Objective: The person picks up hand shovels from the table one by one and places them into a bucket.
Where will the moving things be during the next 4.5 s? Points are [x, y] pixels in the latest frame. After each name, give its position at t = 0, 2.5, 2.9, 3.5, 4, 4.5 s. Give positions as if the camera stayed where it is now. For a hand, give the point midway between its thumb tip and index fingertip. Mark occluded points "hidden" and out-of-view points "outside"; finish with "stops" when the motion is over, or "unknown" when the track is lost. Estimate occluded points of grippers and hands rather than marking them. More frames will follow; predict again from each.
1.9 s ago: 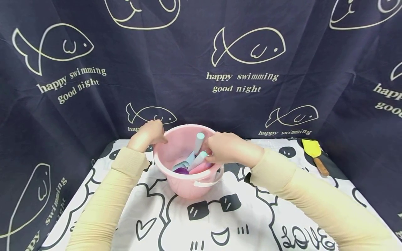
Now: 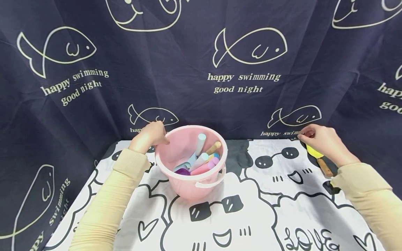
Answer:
yellow shovel with wooden handle: [318, 158] [319, 157] [319, 157] [319, 157] [325, 155] [323, 147]
right hand: [306, 135] [332, 172] [332, 171] [333, 166] [337, 164] [338, 156]

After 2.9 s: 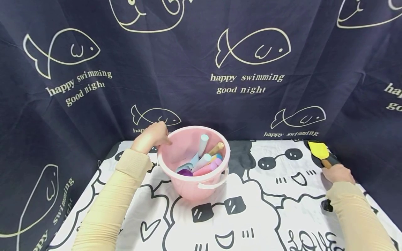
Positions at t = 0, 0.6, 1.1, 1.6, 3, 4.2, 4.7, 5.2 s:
yellow shovel with wooden handle: [323, 158] [324, 158] [329, 156] [328, 148] [307, 121] [266, 113] [247, 117] [226, 126]
right hand: [337, 172] [338, 168] [342, 165] [342, 158] [328, 131] [292, 119] [272, 122] [251, 129]

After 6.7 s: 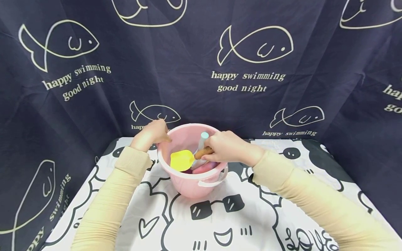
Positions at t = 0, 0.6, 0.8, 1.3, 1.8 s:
yellow shovel with wooden handle: [193, 157] [193, 166] stops
left hand: [171, 141] [171, 141] [171, 141] [171, 141] [179, 136]
right hand: [210, 156] [205, 164] [204, 165] [204, 165] [214, 157]

